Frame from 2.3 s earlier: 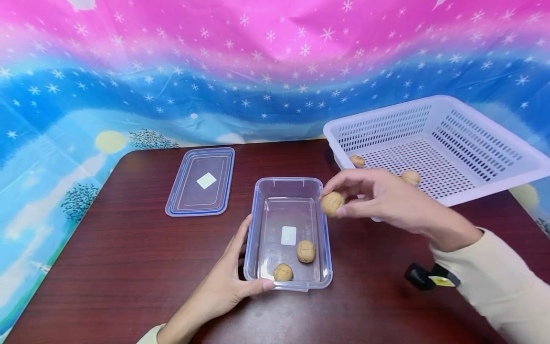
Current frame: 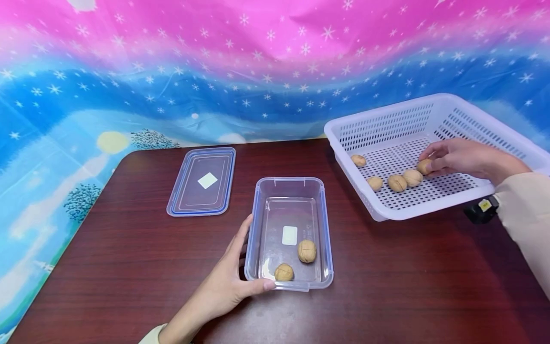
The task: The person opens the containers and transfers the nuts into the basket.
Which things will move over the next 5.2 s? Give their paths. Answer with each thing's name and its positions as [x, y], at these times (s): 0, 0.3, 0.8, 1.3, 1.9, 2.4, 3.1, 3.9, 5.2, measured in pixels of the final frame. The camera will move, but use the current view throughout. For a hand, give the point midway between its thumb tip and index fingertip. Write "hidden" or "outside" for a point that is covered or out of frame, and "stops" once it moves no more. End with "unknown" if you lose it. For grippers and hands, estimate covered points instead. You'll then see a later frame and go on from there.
right hand: [427, 165] [429, 168] [433, 168] [435, 166] [435, 154] [397, 155] [351, 175] [306, 214] [280, 259]

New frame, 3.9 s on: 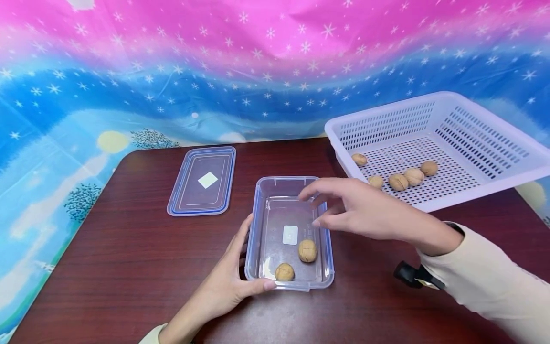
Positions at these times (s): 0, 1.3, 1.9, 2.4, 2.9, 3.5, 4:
walnut: [284, 272] [284, 272] [282, 273] [279, 272] [276, 271] [274, 270] [272, 269]
right hand: [307, 213] [281, 258] [275, 261] [274, 267] [275, 272] stops

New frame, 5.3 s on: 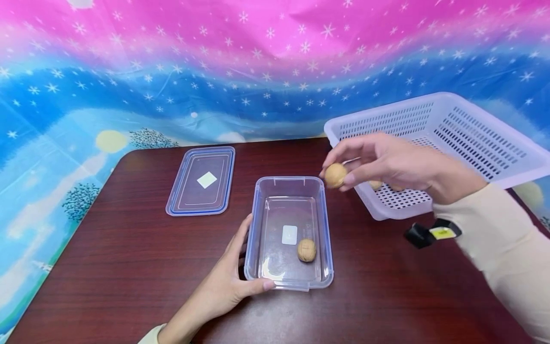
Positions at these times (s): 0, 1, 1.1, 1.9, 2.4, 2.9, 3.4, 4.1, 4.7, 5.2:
walnut: [335, 176] [374, 139] [374, 141] [378, 160] stops
right hand: [336, 176] [378, 136] [378, 138] [379, 159] [381, 160] [390, 152] [386, 141] [357, 163] [317, 202] [299, 226]

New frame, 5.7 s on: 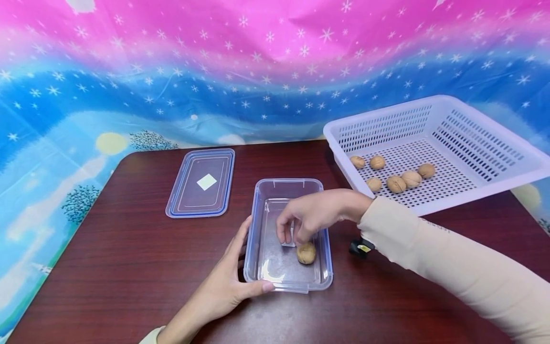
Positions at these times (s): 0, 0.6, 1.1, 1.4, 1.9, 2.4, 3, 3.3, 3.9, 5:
walnut: [306, 253] [303, 266] [303, 271] [301, 274] [299, 274] [298, 274] [299, 274] [300, 274] [296, 272] [321, 210]
right hand: [297, 245] [294, 256] [293, 261] [291, 265] [291, 268] [291, 267] [295, 272] [297, 274] [298, 279] [323, 214]

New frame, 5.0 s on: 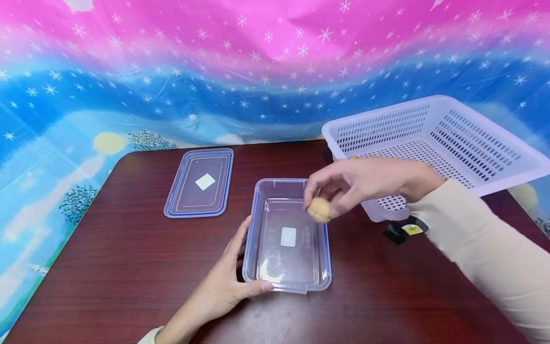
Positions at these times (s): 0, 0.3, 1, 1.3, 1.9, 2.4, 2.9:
walnut: [320, 209] [348, 174] [386, 129] [392, 130] [388, 142] [385, 152] [387, 153]
right hand: [322, 214] [351, 173] [392, 126] [396, 126] [390, 140] [387, 150] [389, 152]

